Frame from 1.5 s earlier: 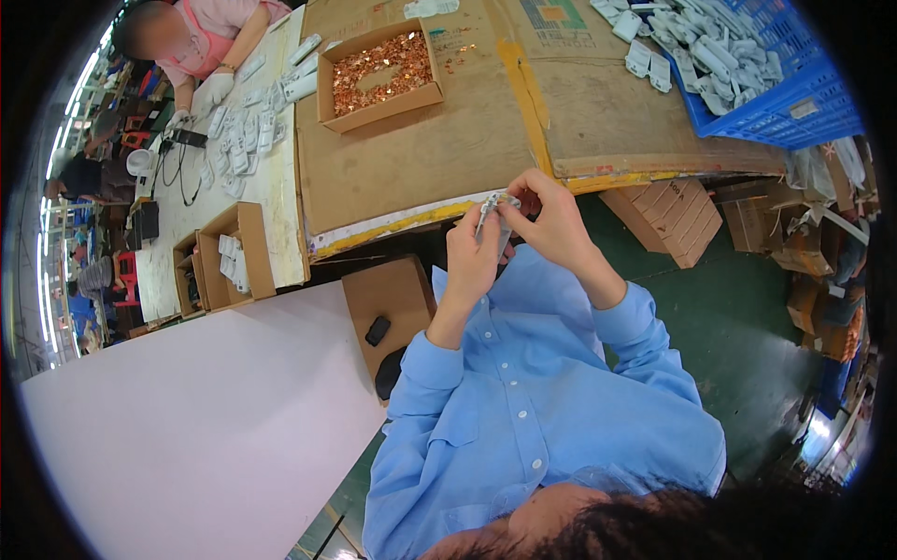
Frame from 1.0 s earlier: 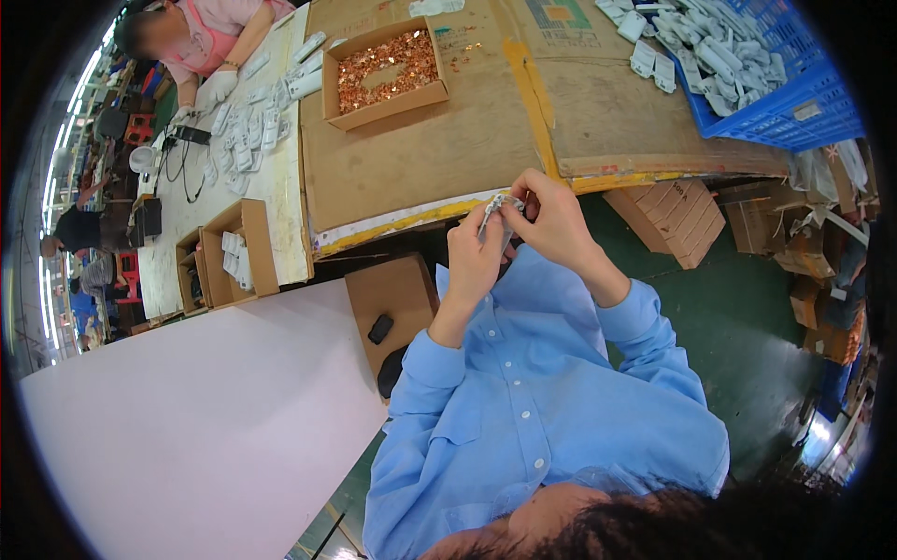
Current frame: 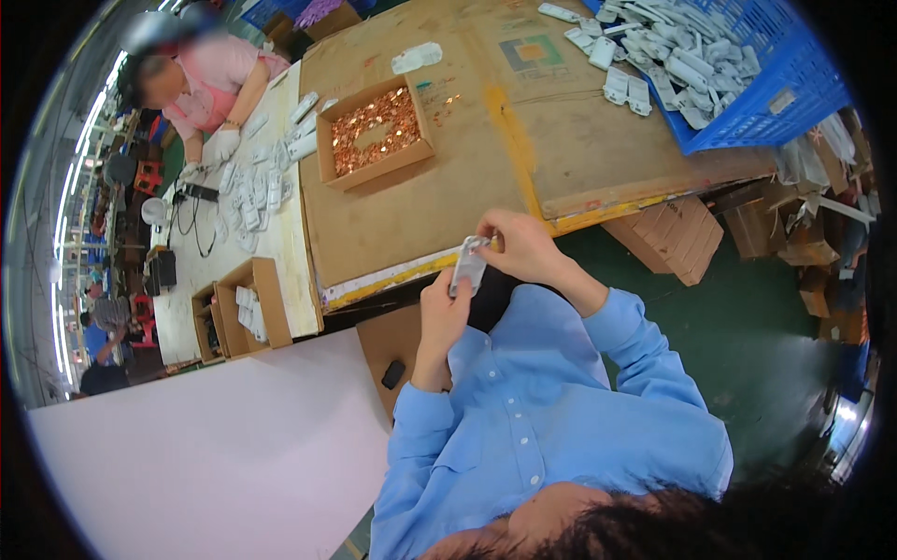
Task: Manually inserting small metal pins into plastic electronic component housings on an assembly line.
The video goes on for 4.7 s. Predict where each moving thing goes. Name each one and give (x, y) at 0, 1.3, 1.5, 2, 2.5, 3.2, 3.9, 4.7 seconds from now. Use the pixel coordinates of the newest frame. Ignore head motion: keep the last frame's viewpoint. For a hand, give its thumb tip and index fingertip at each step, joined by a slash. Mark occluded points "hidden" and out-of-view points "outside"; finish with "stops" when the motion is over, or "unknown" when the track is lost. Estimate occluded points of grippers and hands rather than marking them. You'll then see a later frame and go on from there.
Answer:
white plastic housing: (603, 53) (603, 53) (597, 49) (586, 41) (574, 33) (377, 219) stops
left hand: (466, 275)/(467, 270) (344, 209)/(341, 210) (360, 203)/(357, 205) (373, 199)/(365, 200) (377, 197)/(369, 197) (364, 202)/(361, 200) (371, 202)/(374, 204) (375, 202)/(370, 200)
right hand: (482, 251)/(488, 234) (561, 137)/(577, 115) (589, 70)/(600, 48) (608, 58)/(614, 47) (576, 44)/(573, 29) (389, 224)/(392, 215) (390, 119)/(387, 117) (434, 167)/(436, 168)

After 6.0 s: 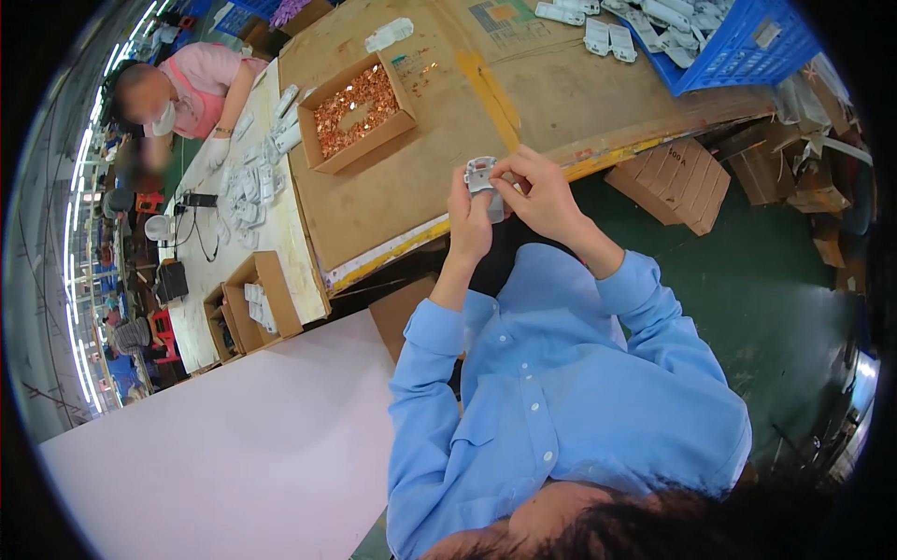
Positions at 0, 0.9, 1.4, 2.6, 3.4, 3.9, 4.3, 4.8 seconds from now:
white plastic housing: (485, 186) (491, 202) (494, 206) (502, 213) stops
left hand: (484, 186)/(487, 166) (483, 195)/(498, 189) (486, 199)/(500, 194) (502, 208)/(510, 201) (495, 204)/(497, 197) (496, 205)/(496, 199) stops
right hand: (497, 183)/(500, 178) (494, 194)/(505, 180) (495, 192)/(509, 183) (508, 204)/(517, 190) (502, 203)/(509, 189) (505, 203)/(506, 190) stops

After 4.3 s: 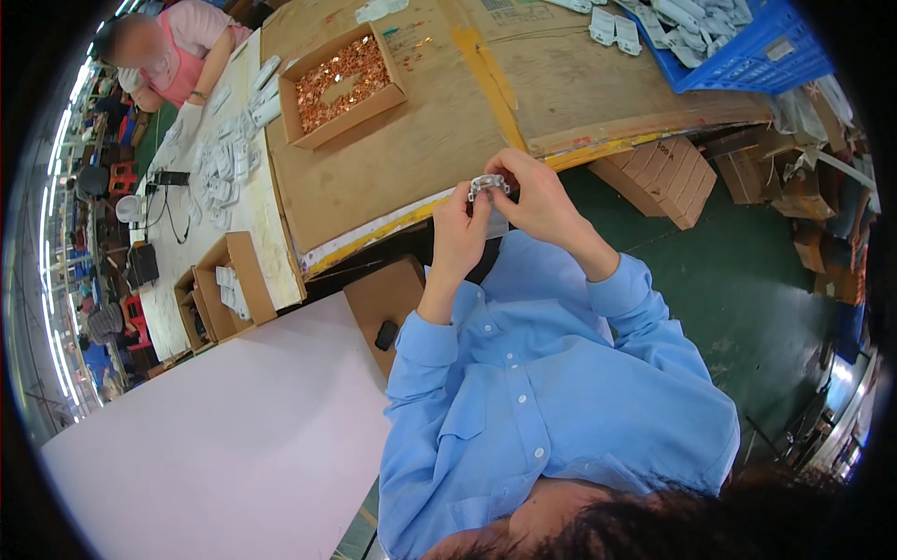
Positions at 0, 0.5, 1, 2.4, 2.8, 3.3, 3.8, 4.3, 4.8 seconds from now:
white plastic housing: (491, 200) (487, 201) (483, 200) (470, 202) (471, 200) (461, 200) (308, 173) (216, 184) (240, 195)
white plastic housing: (626, 35) (626, 35) (626, 35) (626, 35) (626, 35) (626, 35) (626, 35) (626, 35) (627, 54)
left hand: (485, 191)/(486, 187) (484, 192)/(485, 189) (480, 191)/(482, 187) (468, 194)/(467, 198) (469, 195)/(469, 195) (456, 194)/(454, 197) (306, 194)/(308, 195) (227, 197)/(210, 204) (380, 173)/(370, 164)
right hand: (496, 190)/(496, 176) (494, 190)/(493, 174) (489, 189)/(488, 174) (481, 189)/(476, 175) (482, 191)/(479, 177) (468, 189)/(466, 173) (527, 86)/(536, 71) (617, 52)/(624, 47) (613, 44)/(616, 37)

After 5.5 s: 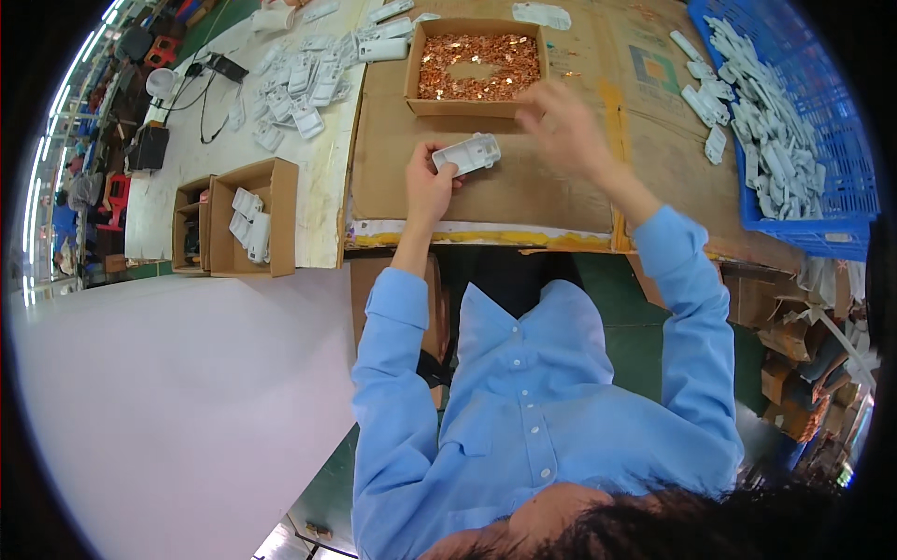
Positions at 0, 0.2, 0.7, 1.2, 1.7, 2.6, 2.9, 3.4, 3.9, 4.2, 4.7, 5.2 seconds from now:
white plastic housing: (467, 154) (462, 157) (457, 157) (453, 156) (447, 162) (552, 192) (569, 212) (580, 228) (585, 234) (582, 235) (571, 234) (490, 203)
left hand: (453, 167)/(450, 144) (453, 168)/(444, 139) (460, 171)/(443, 139) (460, 170)/(437, 134) (453, 170)/(435, 137) (552, 199)/(549, 166) (569, 216)/(566, 182) (566, 218)/(567, 200) (578, 225)/(578, 213) (578, 229)/(576, 211) (571, 231)/(573, 216) (484, 214)/(476, 207)
right hand: (525, 115)/(519, 99) (504, 48)/(501, 41) (480, 55)/(478, 53) (477, 56)/(477, 50) (480, 54)/(481, 52) (564, 187)/(568, 181) (577, 201)/(583, 193) (585, 221)/(596, 205) (589, 225)/(600, 215) (591, 228)/(601, 215) (582, 231)/(594, 219) (561, 212)/(567, 193)

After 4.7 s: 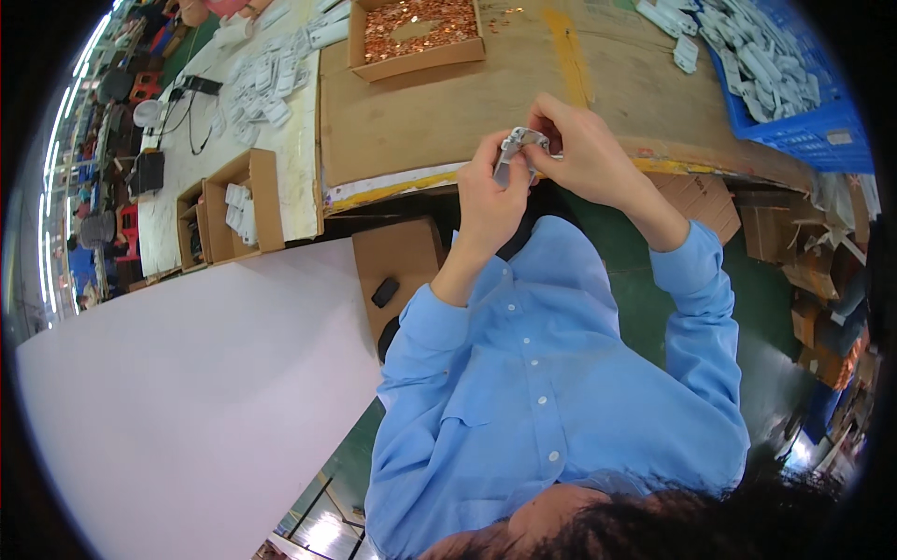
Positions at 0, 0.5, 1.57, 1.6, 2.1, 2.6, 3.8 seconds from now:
white plastic housing: (516, 151) (444, 146) hidden hidden hidden hidden hidden
white plastic housing: (685, 55) (685, 55) (685, 55) (685, 55) (685, 55) (681, 52) (399, 104)
left hand: (521, 151)/(523, 138) (442, 158)/(437, 154) (728, 324)/(767, 280) (750, 336)/(792, 285) (558, 445)/(602, 455) (450, 166)/(464, 148) (411, 101)/(406, 91)
right hand: (530, 148)/(541, 133) (513, 137)/(518, 118) (575, 100)/(580, 96) (575, 99)/(579, 95) (576, 98)/(582, 93) (668, 63)/(679, 58) (439, 23)/(444, 26)

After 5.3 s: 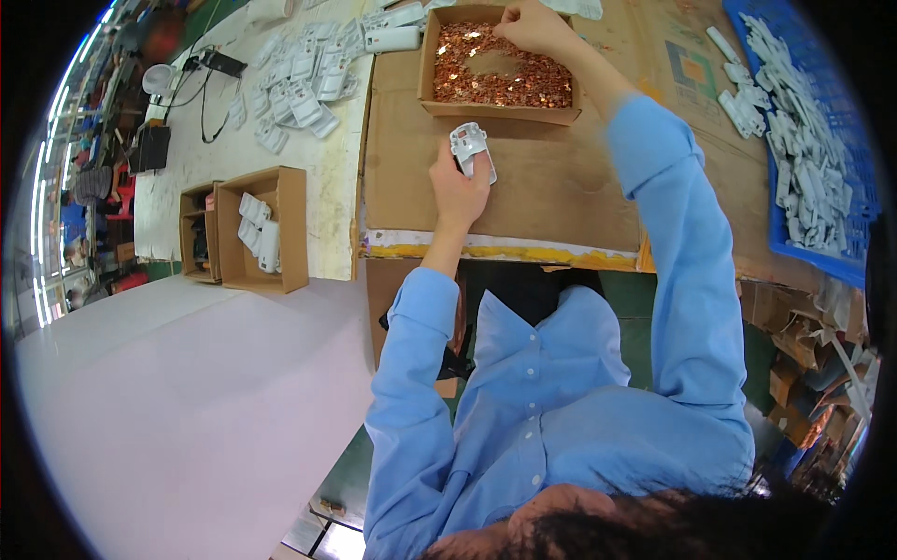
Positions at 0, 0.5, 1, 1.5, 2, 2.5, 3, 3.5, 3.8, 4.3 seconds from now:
white plastic housing: (472, 153) (514, 185) (674, 343) (670, 370) (664, 368) (657, 364) (651, 360) (643, 347) (640, 345) (615, 318)
left hand: (481, 151)/(473, 141) (501, 156)/(491, 140) (620, 299)/(624, 273) (615, 323)/(622, 304) (609, 314)/(614, 305) (609, 317)/(612, 310) (604, 317)/(608, 307) (598, 313)/(602, 303) (593, 311)/(599, 299) (571, 294)/(568, 284)
right hand: (503, 34)/(508, 30) (600, 186)/(599, 182) (635, 299)/(639, 292) (626, 314)/(644, 303) (623, 315)/(633, 308) (619, 317)/(630, 315) (616, 320)/(626, 313) (609, 311)/(621, 304) (605, 312)/(614, 304) (590, 285)/(600, 274)

